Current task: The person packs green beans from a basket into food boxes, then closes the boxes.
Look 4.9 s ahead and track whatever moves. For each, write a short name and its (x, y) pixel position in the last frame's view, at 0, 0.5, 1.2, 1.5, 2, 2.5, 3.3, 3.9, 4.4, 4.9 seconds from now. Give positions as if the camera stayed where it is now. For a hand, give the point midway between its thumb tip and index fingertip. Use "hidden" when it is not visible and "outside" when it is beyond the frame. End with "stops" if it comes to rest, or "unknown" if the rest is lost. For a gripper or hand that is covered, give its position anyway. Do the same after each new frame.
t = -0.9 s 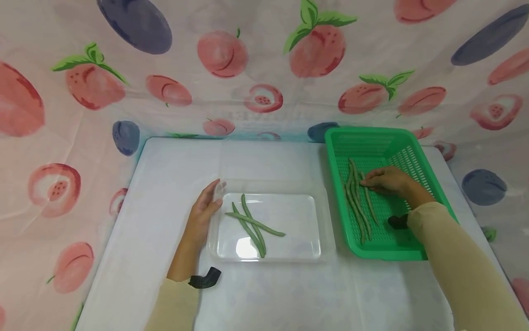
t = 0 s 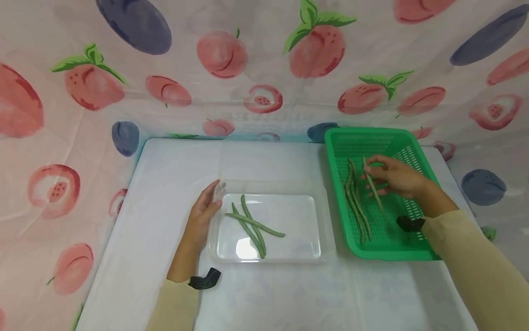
green bean: (372, 185) (363, 180) (344, 186) (338, 189) (324, 196) (306, 198) (284, 202) (279, 200) stops
right hand: (365, 167) (359, 161) (338, 174) (331, 172) (317, 179) (301, 184) (278, 191) (273, 189) stops

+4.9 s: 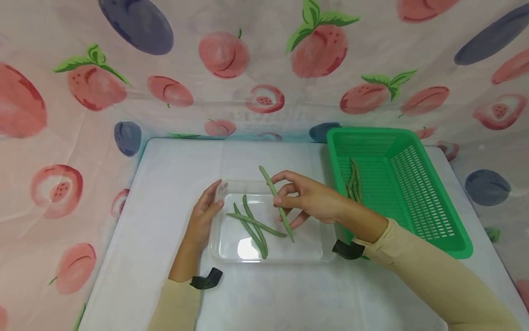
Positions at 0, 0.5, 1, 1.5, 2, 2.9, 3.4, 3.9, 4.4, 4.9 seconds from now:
green bean: (279, 203) (270, 221) stops
right hand: (273, 191) (274, 195) (282, 192) (316, 168) (355, 154) (363, 169) (358, 172) (356, 176) (357, 174) (360, 169)

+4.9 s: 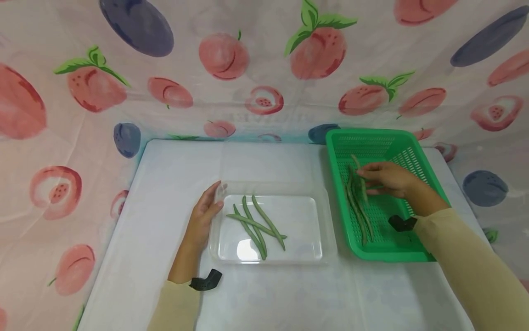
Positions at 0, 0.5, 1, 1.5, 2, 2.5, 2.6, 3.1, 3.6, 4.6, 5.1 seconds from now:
green bean: (363, 182) (360, 183) (347, 188) (329, 194) (314, 202) (298, 204) (296, 204) (289, 203) (283, 205) (279, 211) (264, 229)
right hand: (359, 170) (356, 171) (341, 176) (324, 183) (308, 191) (291, 194) (289, 193) (281, 192) (279, 193) (277, 198) (280, 200)

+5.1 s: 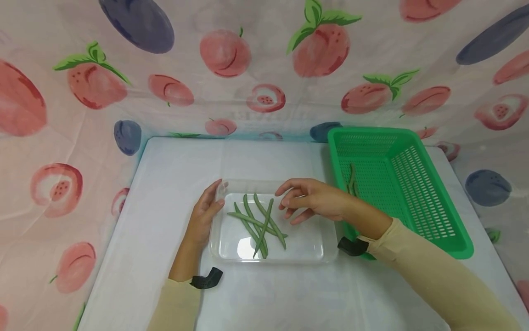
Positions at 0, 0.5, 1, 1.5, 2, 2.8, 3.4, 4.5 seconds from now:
green bean: hidden hidden hidden (357, 203) (357, 203) (357, 203) (356, 202) (362, 187)
right hand: (281, 199) (313, 182) (355, 163) (368, 170) (357, 180) (344, 178) (343, 180) (356, 169)

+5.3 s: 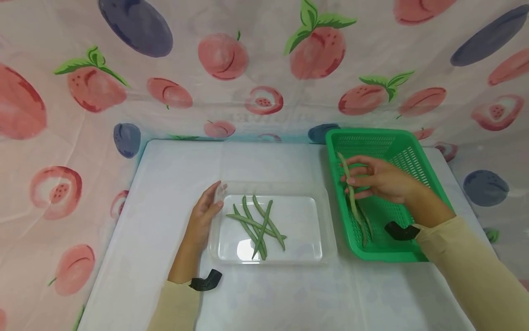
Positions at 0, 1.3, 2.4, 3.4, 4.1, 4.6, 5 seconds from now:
green bean: (350, 188) (320, 206) (297, 207) (289, 207) (284, 210) (268, 228) (268, 228)
right hand: (346, 173) (314, 184) (291, 184) (282, 184) (278, 188) (280, 188) (307, 172)

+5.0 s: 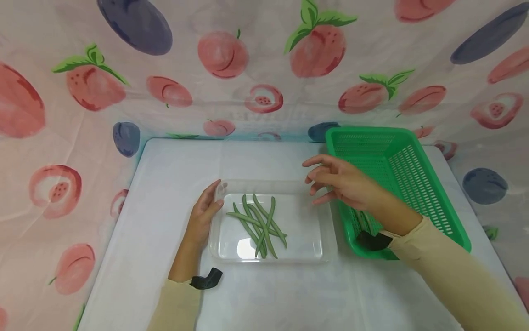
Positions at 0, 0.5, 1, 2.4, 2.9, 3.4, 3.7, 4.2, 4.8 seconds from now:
green bean: hidden (358, 215) (358, 215) (358, 215) (362, 214) (365, 211) (364, 211) (363, 203) (363, 195)
right hand: (307, 170) (349, 159) (356, 174) (347, 187) (354, 187) (354, 192) (355, 194) (358, 184) (357, 176)

